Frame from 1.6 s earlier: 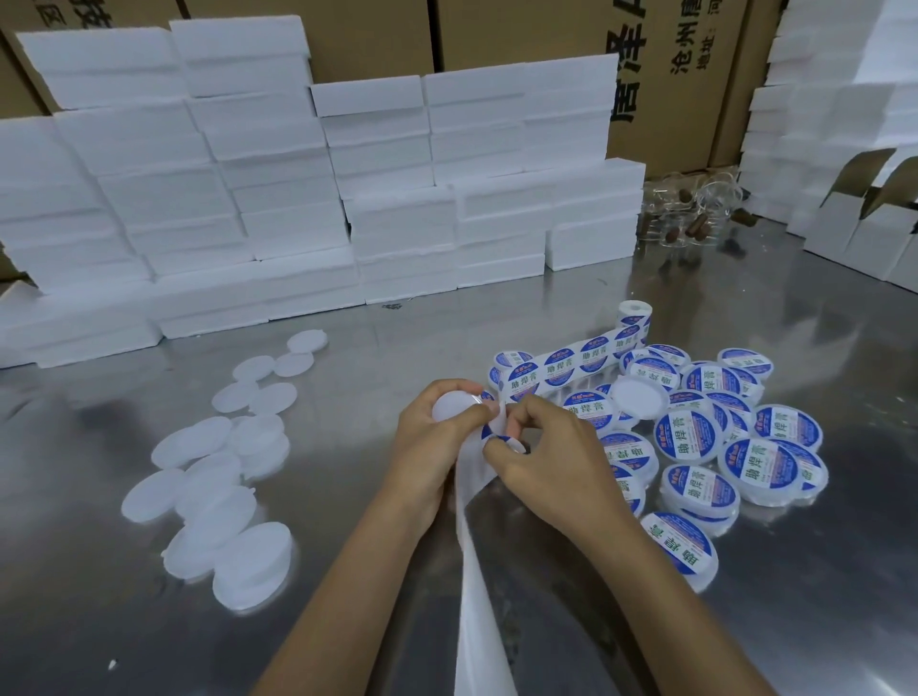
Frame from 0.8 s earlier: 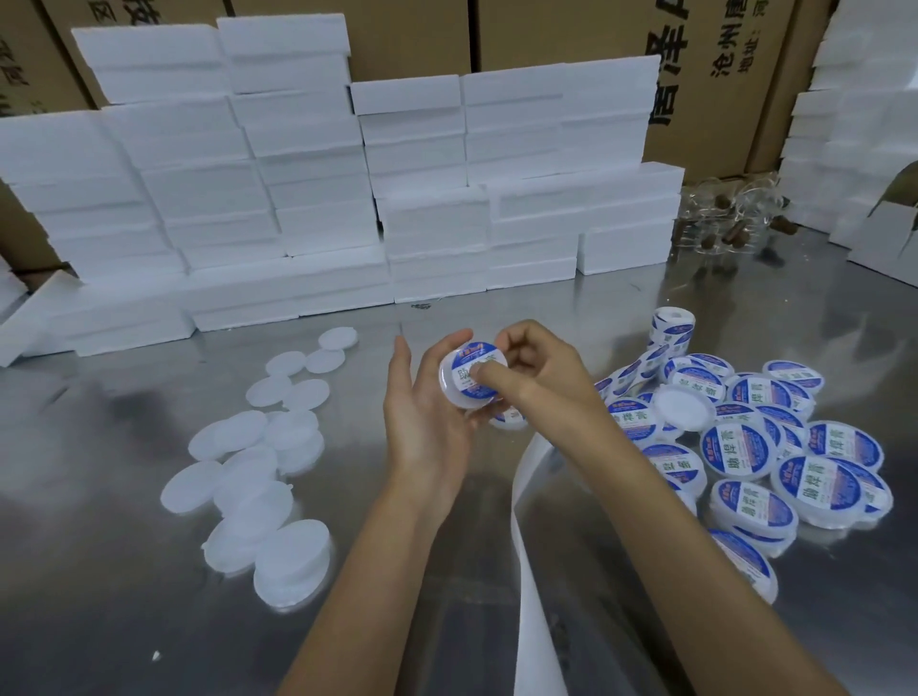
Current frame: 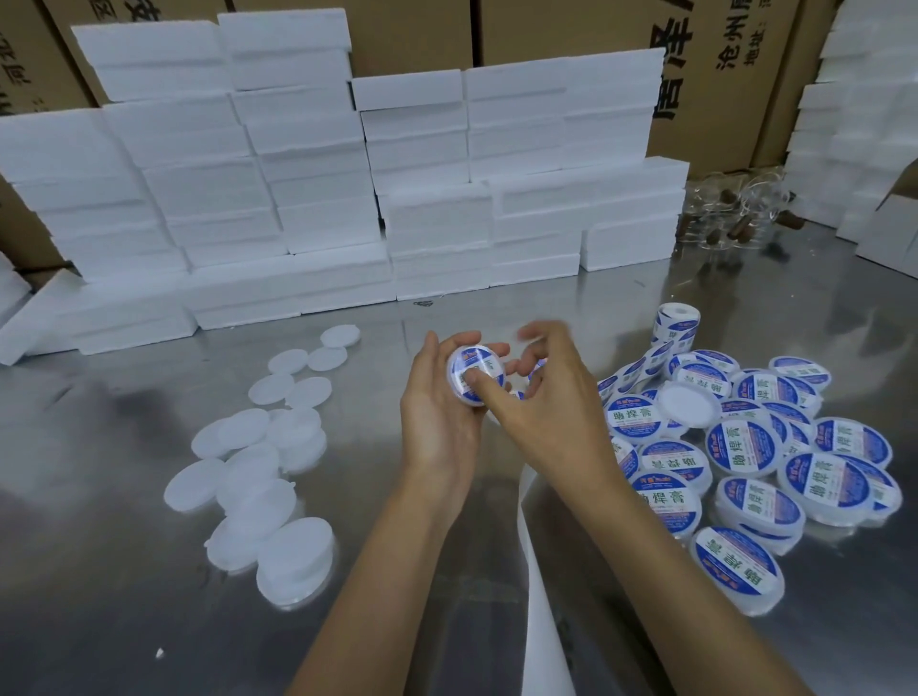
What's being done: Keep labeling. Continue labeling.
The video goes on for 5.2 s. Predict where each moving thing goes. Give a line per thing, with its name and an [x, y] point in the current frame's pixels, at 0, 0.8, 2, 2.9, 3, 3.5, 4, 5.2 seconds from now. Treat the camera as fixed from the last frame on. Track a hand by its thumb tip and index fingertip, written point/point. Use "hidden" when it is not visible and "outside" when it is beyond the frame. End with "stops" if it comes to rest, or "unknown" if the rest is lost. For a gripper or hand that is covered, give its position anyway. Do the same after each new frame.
strip of blue round labels on white backing: [528, 481] [528, 481] [528, 481] [528, 481] [528, 481] [528, 481] [528, 481] [524, 451]
small round white plastic container: [475, 373] [498, 373] [680, 390] [684, 415] stops
small round white plastic container: [308, 393] [308, 393] [308, 393] [326, 397] [323, 399] [324, 355] [441, 378] [484, 402]
left hand: [435, 338]/[482, 345] [448, 334]/[507, 345] [448, 381]/[466, 357] [274, 395]/[271, 364] [265, 400]/[259, 368] [311, 353]/[300, 346] [453, 372]/[457, 344] [526, 393]/[515, 385]
right hand: [470, 372]/[514, 344] [470, 365]/[520, 398] [680, 372]/[712, 429] [333, 403]/[316, 387] [324, 404]/[315, 406] [357, 332]/[351, 345] [526, 340]/[517, 345] [513, 413]/[529, 395]

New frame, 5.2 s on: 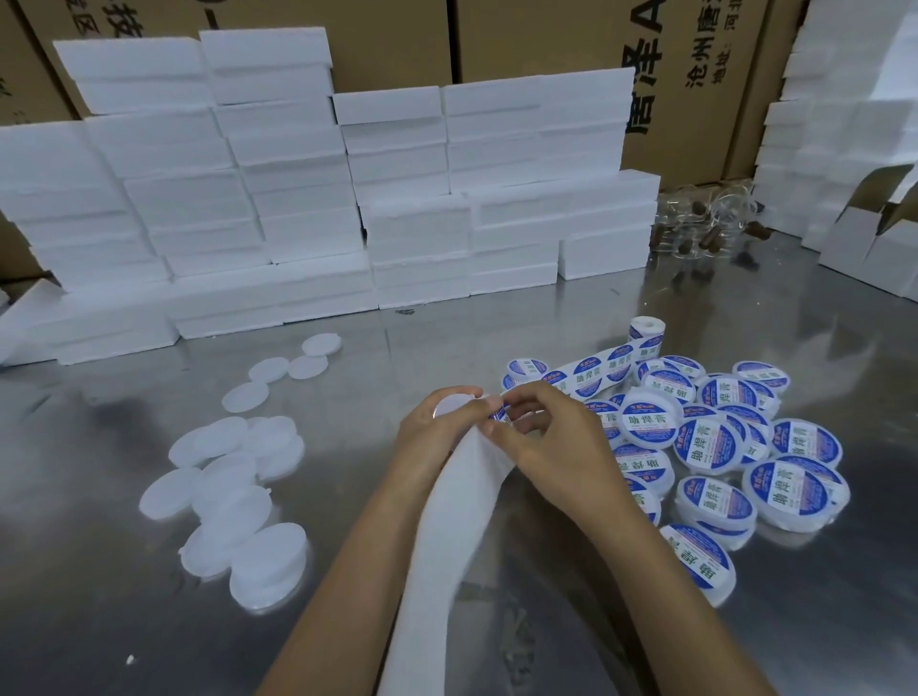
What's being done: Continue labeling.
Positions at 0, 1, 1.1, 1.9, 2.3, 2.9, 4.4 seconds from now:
small round white plastic container: [455, 408] [446, 402] [446, 402] [474, 387] [481, 387] [482, 378] [481, 397]
left hand: [496, 398]/[487, 391] [488, 400]/[477, 384] [486, 406]/[477, 387] [409, 341]/[481, 356] [427, 343]/[487, 356] [426, 339]/[493, 342] [462, 378]/[475, 365]
right hand: [483, 418]/[500, 400] [490, 424]/[504, 426] [484, 435]/[496, 438] [472, 386]/[503, 376] [474, 388]/[503, 377] [466, 381]/[505, 408] [493, 387]/[513, 439]

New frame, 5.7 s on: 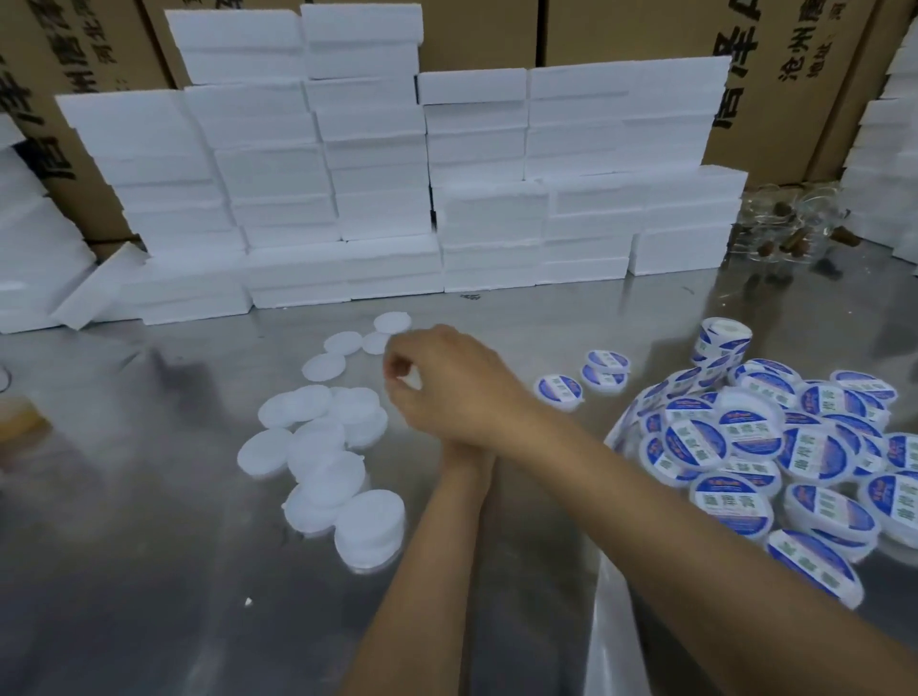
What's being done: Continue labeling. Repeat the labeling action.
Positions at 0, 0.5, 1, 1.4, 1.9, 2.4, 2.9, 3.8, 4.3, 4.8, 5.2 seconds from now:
strip of blue round labels on white backing: [620, 433] [620, 433] [620, 433] [620, 433] [604, 445] [610, 447] [609, 449] [606, 441] [619, 436] stops
small round white plastic container: [354, 406] [353, 380] [532, 353] [538, 390] [555, 401] [553, 400] [547, 401] [522, 395] [532, 366] [540, 361] [548, 359]
right hand: [395, 377]/[392, 374] [346, 387]/[357, 372] [548, 342]/[533, 357] [670, 393]/[666, 392] [598, 413]/[609, 394] [592, 411]/[609, 398] [589, 413]/[614, 415] [591, 409]/[615, 417] [543, 360]/[574, 349] [534, 368]/[560, 355] [527, 363]/[583, 379]

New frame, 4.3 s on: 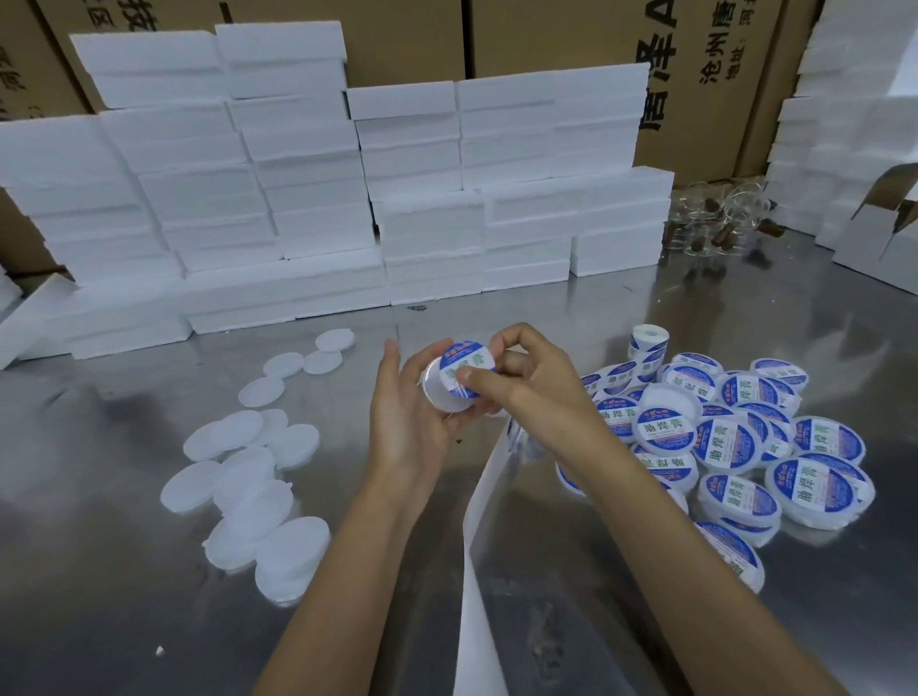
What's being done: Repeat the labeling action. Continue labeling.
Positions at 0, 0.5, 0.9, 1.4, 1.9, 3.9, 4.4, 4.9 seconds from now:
small round white plastic container: [453, 380] [458, 376] [462, 374] [490, 376] [483, 379] [608, 407] stops
small round white plastic container: [294, 445] [294, 445] [294, 445] [294, 445] [294, 445] [294, 445] [323, 396] [449, 393]
left hand: [395, 342]/[455, 350] [413, 340]/[463, 344] [417, 339]/[461, 339] [482, 394]/[487, 341] [470, 362]/[470, 354] unknown
right hand: [460, 374]/[490, 361] [458, 382]/[480, 367] [444, 379]/[502, 390] [516, 350]/[522, 381] [481, 370]/[519, 406] [322, 418]/[314, 403] [319, 411]/[329, 373] [447, 422]/[464, 366]

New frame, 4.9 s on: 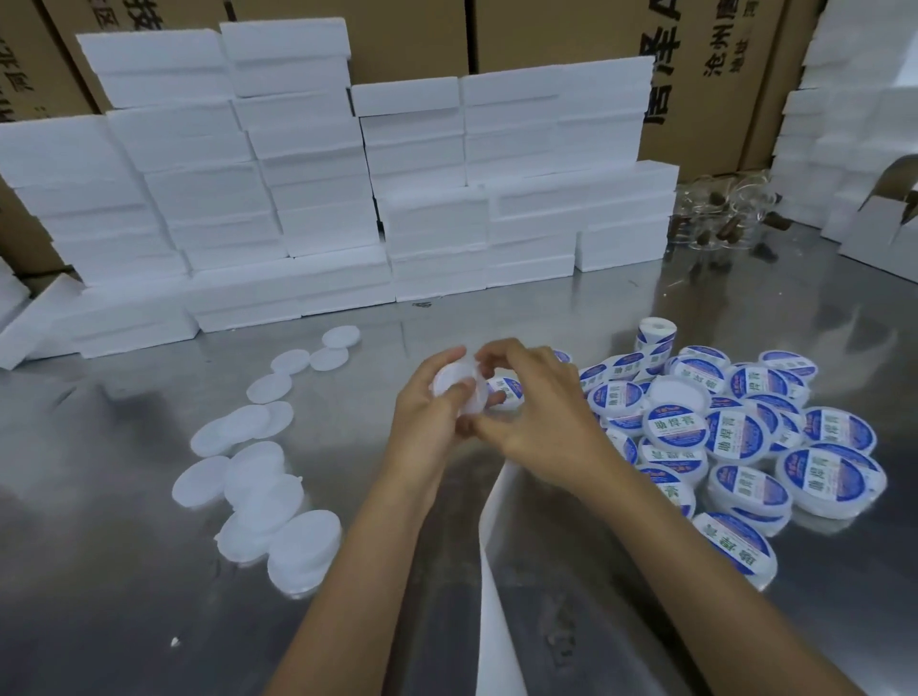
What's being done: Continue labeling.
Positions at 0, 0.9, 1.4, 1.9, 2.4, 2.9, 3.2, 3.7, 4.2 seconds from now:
strip of blue round labels on white backing: [505, 481] [518, 445] [507, 455] stops
small round white plastic container: [459, 386] [484, 400] [473, 403] [464, 397] [492, 374] [496, 374] [494, 365] [514, 371] [501, 371]
left hand: [459, 383]/[465, 357] [510, 416]/[513, 381] [508, 403]/[498, 391] [470, 360]/[473, 358] [432, 332]/[496, 342] [458, 334]/[506, 349] [450, 331]/[502, 337] [461, 330]/[521, 342] [458, 329]/[512, 339]
right hand: [458, 415]/[474, 359] [532, 412]/[536, 408] [513, 440]/[530, 445] [540, 395]/[558, 391] [488, 373]/[515, 364] [485, 380]/[523, 364] [484, 371]/[519, 399] [492, 362]/[538, 414] [498, 364]/[526, 406]

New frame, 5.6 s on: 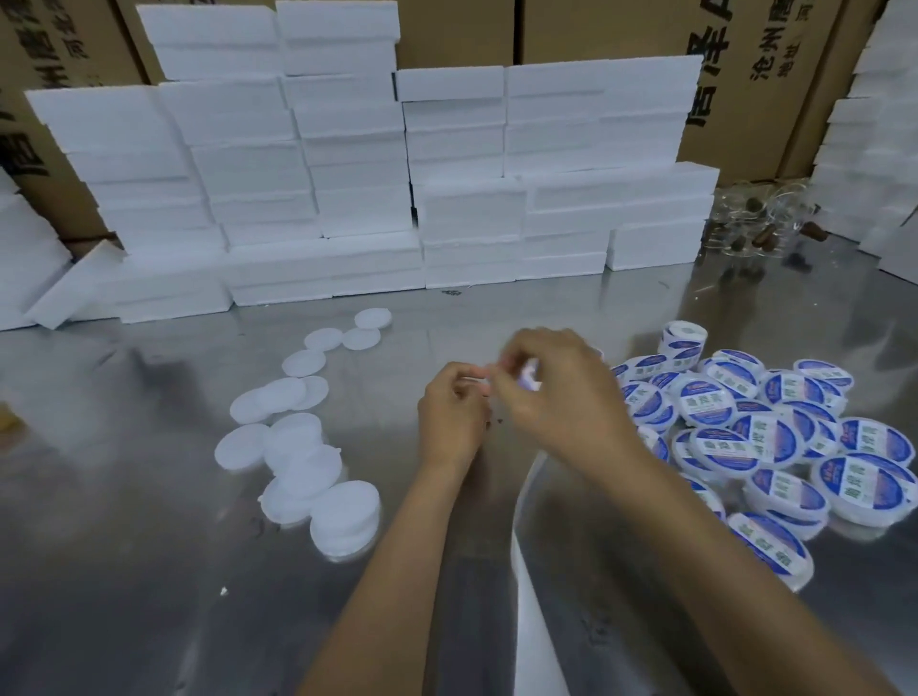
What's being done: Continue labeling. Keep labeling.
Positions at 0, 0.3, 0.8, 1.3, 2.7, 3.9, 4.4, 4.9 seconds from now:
strip of blue round labels on white backing: [535, 471] [535, 471] [535, 471] [535, 471] [569, 426] [608, 428] stops
small round white plastic container: [344, 509] [344, 514] [398, 363] [494, 375] [521, 384] [507, 363] [512, 361] [514, 360]
right hand: [491, 363]/[503, 372] [314, 506]/[346, 468] [381, 385]/[401, 335] [579, 363]/[586, 341] [573, 394]/[587, 389] [511, 356]/[540, 346] stops

